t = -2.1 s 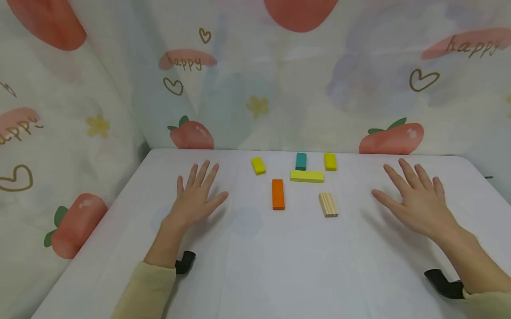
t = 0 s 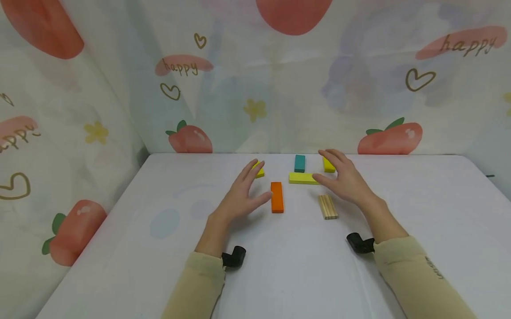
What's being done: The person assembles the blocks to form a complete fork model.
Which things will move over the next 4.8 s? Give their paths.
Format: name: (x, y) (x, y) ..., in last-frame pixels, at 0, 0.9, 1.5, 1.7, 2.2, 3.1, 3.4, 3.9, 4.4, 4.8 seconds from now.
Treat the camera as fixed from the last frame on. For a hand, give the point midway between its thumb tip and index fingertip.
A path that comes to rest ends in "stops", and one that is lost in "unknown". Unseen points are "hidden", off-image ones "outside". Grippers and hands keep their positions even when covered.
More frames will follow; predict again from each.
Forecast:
orange rectangular block: (277, 197) (277, 197) (277, 197) (277, 197) (276, 197) (277, 196) (277, 197) (278, 197) (282, 198) (288, 200)
left hand: (278, 176) (286, 187) (287, 192) (287, 193) (286, 199) (286, 199) (286, 199) (287, 199) (291, 200) (297, 202)
right hand: (325, 164) (320, 168) (321, 174) stops

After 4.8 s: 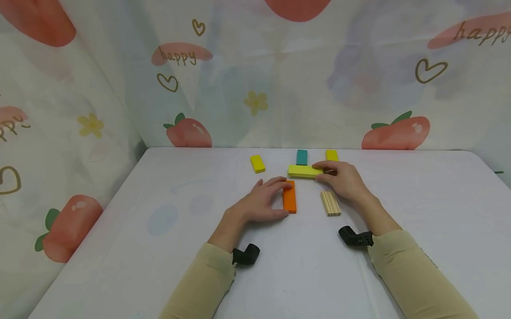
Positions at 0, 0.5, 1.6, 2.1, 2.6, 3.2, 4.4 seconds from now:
orange rectangular block: (290, 197) (294, 199) (301, 200) stops
left hand: (299, 198) (303, 201) (310, 203) (310, 202) (310, 206) stops

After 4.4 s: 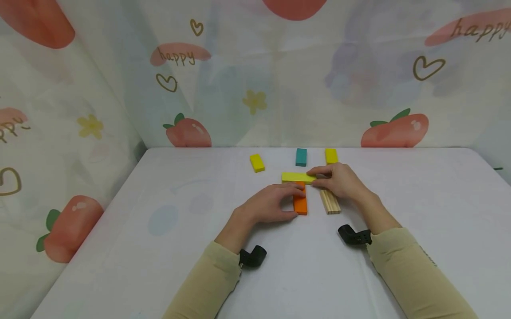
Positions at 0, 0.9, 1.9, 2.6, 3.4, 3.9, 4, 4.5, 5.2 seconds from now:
left hand: (310, 205) (310, 208) (303, 193) (302, 188) (309, 188) (310, 192) stops
right hand: (319, 178) (318, 181) (318, 177) (327, 179) (337, 196) stops

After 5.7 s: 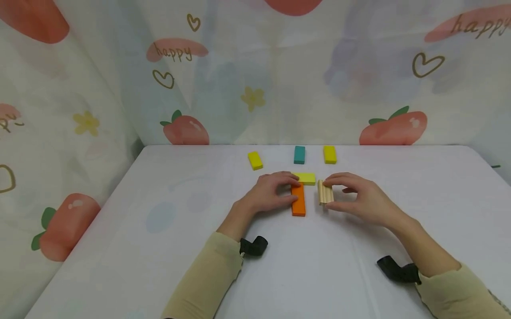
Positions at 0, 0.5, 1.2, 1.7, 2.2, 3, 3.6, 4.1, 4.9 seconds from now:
striped natural wood block: (326, 192) (321, 196) (308, 213) (303, 221) (300, 229) stops
right hand: (332, 195) (327, 199) (314, 216) (310, 224) (308, 231) (309, 236) (311, 241) (311, 239) (309, 237)

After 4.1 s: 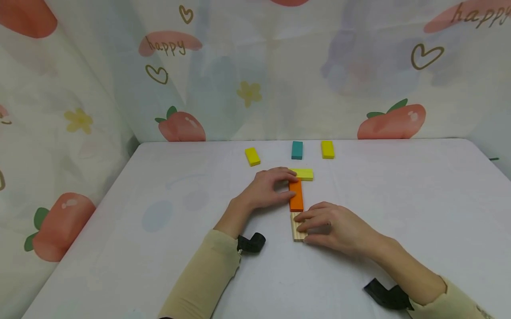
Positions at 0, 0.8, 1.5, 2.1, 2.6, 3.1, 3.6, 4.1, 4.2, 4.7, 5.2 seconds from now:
right hand: (309, 236) (307, 233) (307, 234) (307, 233) (308, 234) (308, 233) (307, 227) (314, 207) (316, 203) (324, 178) (331, 162)

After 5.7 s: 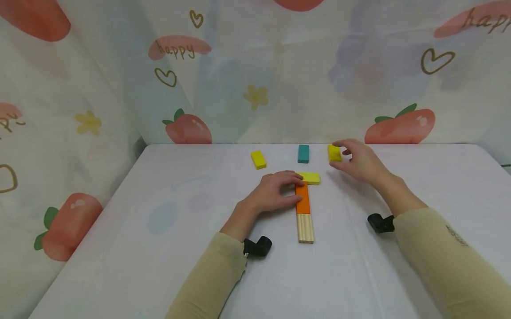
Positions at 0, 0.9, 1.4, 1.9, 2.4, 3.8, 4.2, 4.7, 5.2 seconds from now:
short yellow block: (335, 154) (334, 154) (334, 155) (333, 156) (328, 159) (320, 165) stops
right hand: (340, 155) (340, 154) (339, 156) (339, 158) (334, 159) (329, 160) stops

